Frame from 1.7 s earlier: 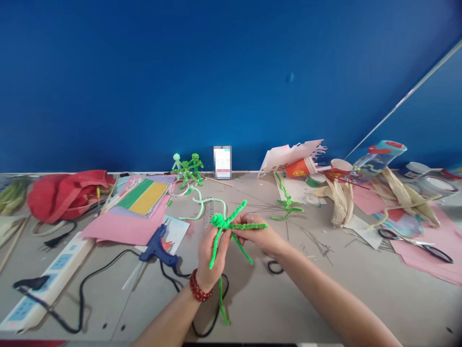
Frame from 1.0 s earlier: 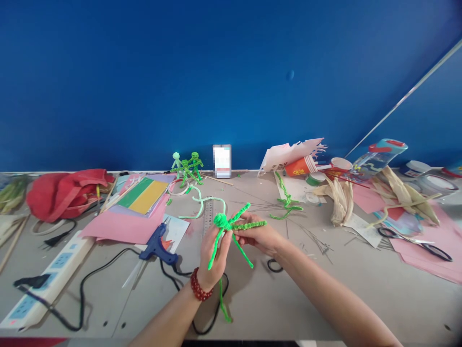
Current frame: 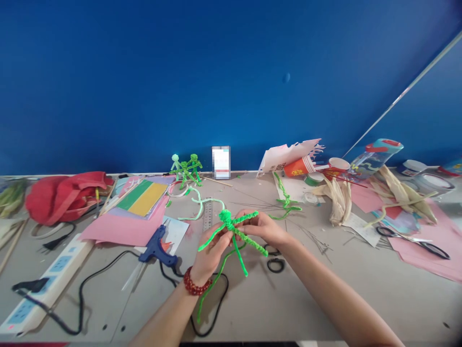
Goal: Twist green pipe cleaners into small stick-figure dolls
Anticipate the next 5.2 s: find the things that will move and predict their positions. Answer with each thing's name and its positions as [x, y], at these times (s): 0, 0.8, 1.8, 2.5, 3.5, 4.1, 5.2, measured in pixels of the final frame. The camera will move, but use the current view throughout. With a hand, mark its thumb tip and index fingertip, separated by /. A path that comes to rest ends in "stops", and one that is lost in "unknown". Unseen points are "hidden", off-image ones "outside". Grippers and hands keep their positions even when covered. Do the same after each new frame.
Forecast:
green pipe cleaner doll: [232, 226] [232, 223] [231, 231] [226, 225] [219, 222] [224, 225] [226, 225]
left hand: [231, 231]/[234, 238] [231, 231]/[233, 233] [236, 236]/[228, 229] [231, 229]/[224, 224] [225, 223]/[217, 223] [229, 226]/[219, 221] [229, 228]/[223, 228]
right hand: [238, 230]/[236, 226] [236, 231]/[236, 233] [242, 239]/[240, 236] [242, 217]/[237, 223] [234, 236]/[232, 237] [231, 228]/[236, 232] [230, 231]/[234, 233]

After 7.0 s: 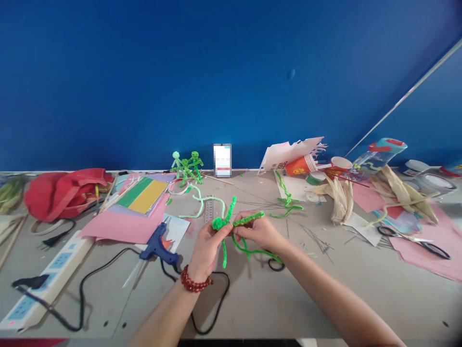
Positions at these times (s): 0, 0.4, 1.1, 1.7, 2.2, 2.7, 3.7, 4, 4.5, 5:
left hand: [232, 225]/[229, 226] [233, 228]/[228, 221] [228, 225]/[220, 221] [229, 226]/[223, 223] [231, 231]/[227, 228] [230, 230]/[223, 224] [228, 224]/[220, 223] [226, 224]/[223, 222] stops
right hand: [237, 231]/[235, 233] [238, 232]/[239, 234] [239, 228]/[236, 232] [233, 243]/[232, 241] [234, 233]/[238, 234] [233, 230]/[239, 237] [232, 233]/[230, 229] [237, 227]/[236, 231] [239, 228]/[238, 231] [233, 228]/[232, 231]

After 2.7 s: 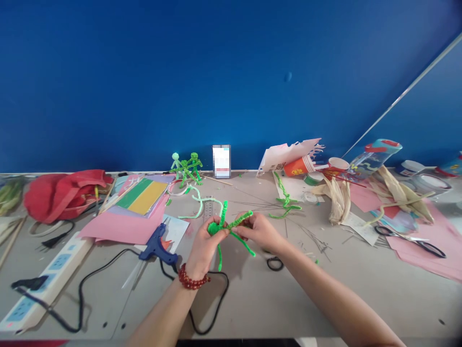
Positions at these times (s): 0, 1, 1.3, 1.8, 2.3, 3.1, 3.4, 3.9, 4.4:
right hand: [232, 230]/[238, 237] [231, 233]/[229, 229] [236, 227]/[235, 231] [238, 228]/[237, 231] [232, 228]/[231, 232] [234, 229]/[228, 235] [236, 229]/[229, 233] [236, 227]/[231, 233] [236, 224]/[235, 229]

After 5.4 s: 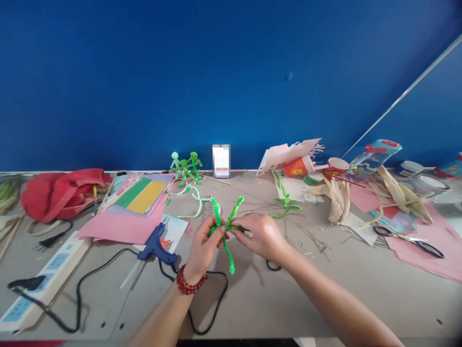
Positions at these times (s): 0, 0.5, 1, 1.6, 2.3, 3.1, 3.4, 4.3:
left hand: [225, 225]/[226, 228] [227, 226]/[226, 228] [229, 227]/[226, 224] [228, 227]/[226, 226] [229, 227]/[226, 228] [228, 228]/[225, 228] [222, 224]/[220, 225] [218, 224]/[216, 224]
right hand: [233, 229]/[231, 232] [234, 229]/[232, 231] [238, 228]/[233, 228] [234, 227]/[235, 227] [236, 228]/[235, 231] [238, 225]/[237, 232] [229, 234]/[230, 234] [226, 233]/[226, 242]

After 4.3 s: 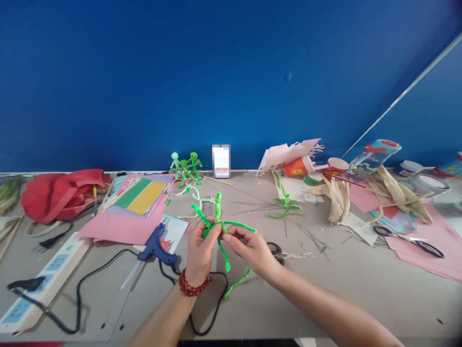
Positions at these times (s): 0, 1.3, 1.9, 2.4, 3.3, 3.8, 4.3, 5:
green pipe cleaner doll: [217, 227] [225, 232] [227, 234] [225, 231] [220, 225] [225, 228] stops
left hand: [218, 224]/[216, 224] [229, 232]/[229, 233] [232, 234]/[230, 239] [229, 229]/[227, 233] [220, 222]/[218, 221] [227, 225]/[226, 227] [228, 225]/[226, 229] [231, 228]/[229, 229]
right hand: [227, 234]/[226, 242] [234, 229]/[239, 236] [238, 237]/[238, 234] [233, 231]/[237, 240] [233, 232]/[230, 231] [231, 230]/[233, 226] [234, 229]/[232, 229] [235, 227]/[236, 227]

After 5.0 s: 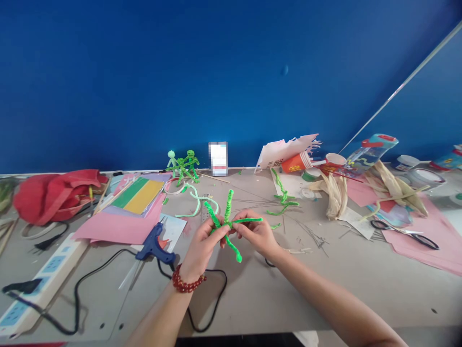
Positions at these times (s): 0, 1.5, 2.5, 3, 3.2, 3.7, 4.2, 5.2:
left hand: [228, 225]/[227, 227] [236, 234]/[230, 240] [228, 225]/[225, 235] [228, 227]/[227, 236] [229, 228]/[227, 236] [230, 228]/[225, 238] [232, 231]/[223, 241] [228, 228]/[228, 234]
right hand: [233, 224]/[234, 225] [241, 236]/[242, 236] [239, 234]/[232, 236] [237, 236]/[233, 240] [238, 234]/[235, 237] [237, 234]/[239, 241] [237, 236]/[237, 241] [240, 228]/[243, 235]

